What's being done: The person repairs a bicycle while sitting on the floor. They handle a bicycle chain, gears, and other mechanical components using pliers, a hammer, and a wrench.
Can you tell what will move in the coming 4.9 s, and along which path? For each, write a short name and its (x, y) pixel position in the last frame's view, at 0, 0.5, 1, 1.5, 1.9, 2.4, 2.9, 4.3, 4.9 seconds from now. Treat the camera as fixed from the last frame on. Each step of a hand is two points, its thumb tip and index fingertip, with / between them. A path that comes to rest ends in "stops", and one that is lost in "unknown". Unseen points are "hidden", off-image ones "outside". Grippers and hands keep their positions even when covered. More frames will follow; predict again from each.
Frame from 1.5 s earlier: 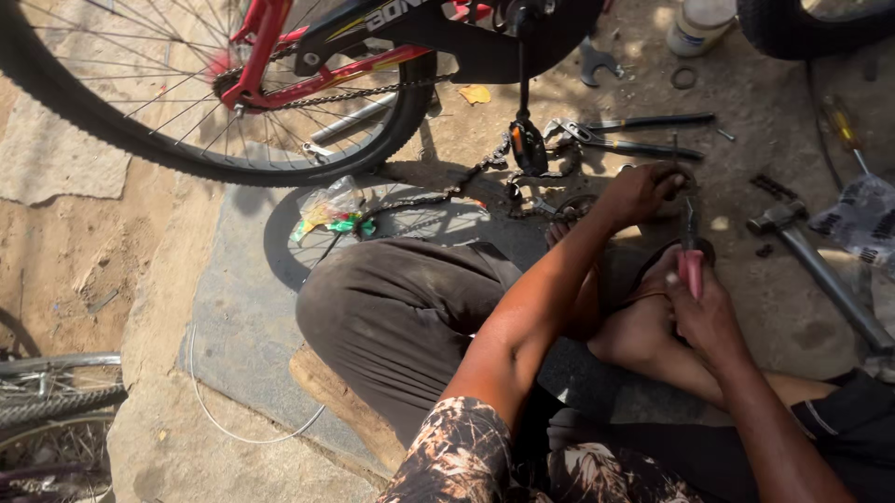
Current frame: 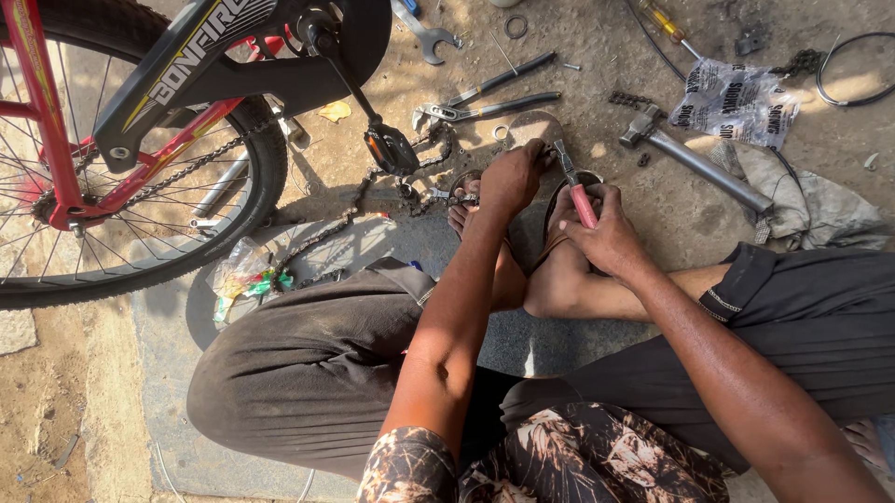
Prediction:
pink-handled pliers: (575, 189) (584, 192) (591, 188) (588, 195) (590, 201) (570, 195) (595, 175) (588, 179) (592, 195)
bicycle chain: (417, 200) (425, 197) (424, 195) (429, 194) (424, 190) (420, 184) (432, 177) (419, 188) (431, 184)
left hand: (547, 160)/(540, 152) (561, 165)/(555, 155) (569, 162)/(562, 154) (563, 176)/(552, 171) (565, 178)/(555, 172) (526, 123)/(528, 160) (566, 131)/(558, 120) (563, 153)/(556, 142) (575, 165)/(562, 158)
right hand: (565, 226)/(594, 189) (580, 218)/(599, 182) (575, 224)/(580, 227) (586, 243)/(584, 236) (590, 243)/(585, 239) (562, 240)/(557, 234) (582, 203)/(580, 189) (581, 205)/(586, 181) (582, 241)/(576, 243)

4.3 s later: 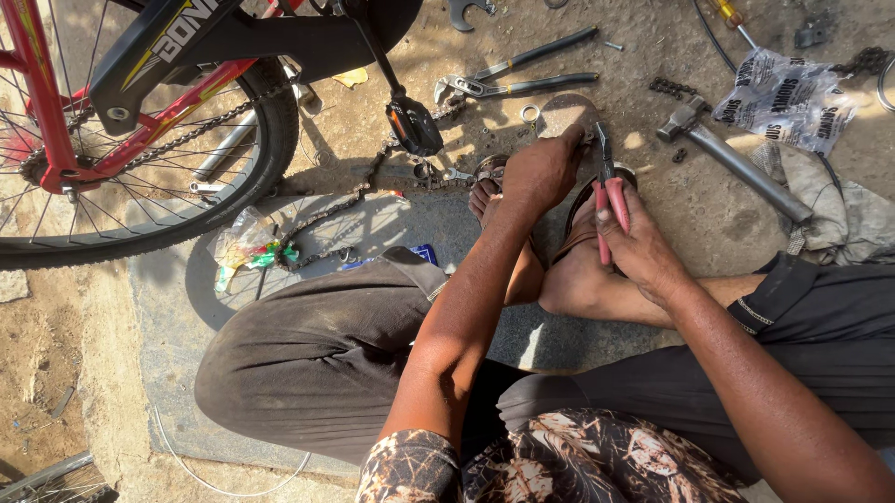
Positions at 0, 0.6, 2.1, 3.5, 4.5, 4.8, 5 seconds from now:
pink-handled pliers: (608, 182) (609, 196) (609, 237) (602, 212) (610, 196) (628, 197) (622, 192)
left hand: (583, 151)/(576, 138) (595, 166)/(580, 155) (559, 192)/(576, 173) (574, 181)/(566, 166) (577, 173)/(569, 172) (568, 162)/(555, 152) (569, 158)/(558, 168)
right hand: (599, 210)/(606, 183) (595, 244)/(589, 246) (607, 271)/(616, 251) (592, 254)/(618, 215) (611, 224)/(636, 215) (614, 217)/(628, 206) (609, 217)/(616, 205)

